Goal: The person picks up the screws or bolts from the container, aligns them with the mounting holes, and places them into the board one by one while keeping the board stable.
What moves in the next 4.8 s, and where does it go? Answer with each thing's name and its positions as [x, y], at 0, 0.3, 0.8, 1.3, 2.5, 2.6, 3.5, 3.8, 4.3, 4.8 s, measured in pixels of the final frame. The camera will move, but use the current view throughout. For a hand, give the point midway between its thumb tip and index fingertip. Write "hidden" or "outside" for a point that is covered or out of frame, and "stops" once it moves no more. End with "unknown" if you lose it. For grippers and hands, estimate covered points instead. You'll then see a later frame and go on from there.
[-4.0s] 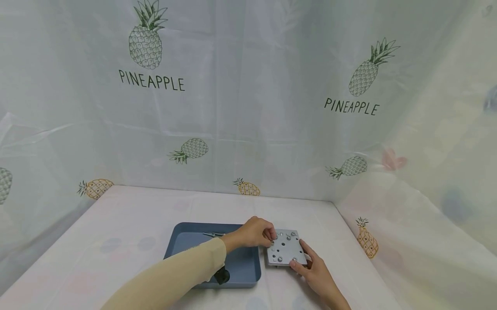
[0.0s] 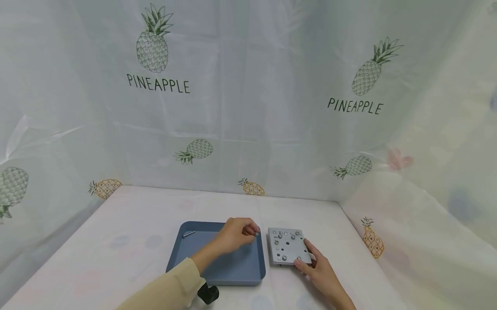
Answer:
silver metal bolt: [256, 233] [265, 237] [275, 240] [280, 242] [281, 246] [281, 247] [280, 250] stops
left hand: [258, 239] [269, 243] [280, 246] [284, 247] [284, 251] [284, 252] [283, 255] [283, 255] [254, 231] [209, 221]

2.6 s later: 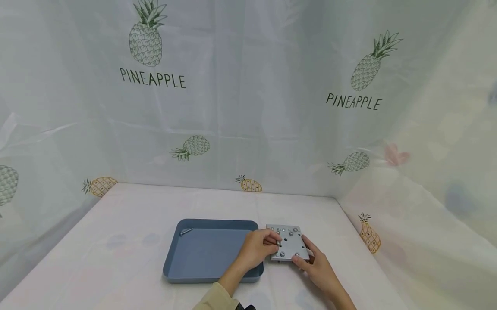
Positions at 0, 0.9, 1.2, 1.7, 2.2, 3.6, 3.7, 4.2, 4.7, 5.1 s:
slim silver metal bolt: [186, 231] [186, 231] [186, 231] [186, 231] [186, 231] [197, 235] [197, 235] [196, 238] [203, 226] [205, 226]
left hand: [283, 249] [282, 252] [281, 252] [252, 228] [206, 219] [194, 240] [195, 240] [193, 240] [199, 231] [202, 230]

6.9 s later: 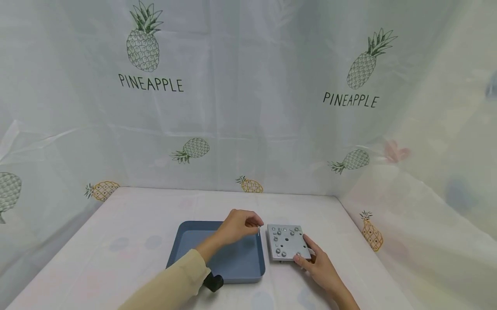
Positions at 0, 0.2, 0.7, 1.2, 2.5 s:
slim silver metal bolt: [259, 226] [269, 229] [278, 234] [283, 238] [281, 239]
left hand: [262, 231] [270, 233] [281, 236] [287, 241] [283, 243]

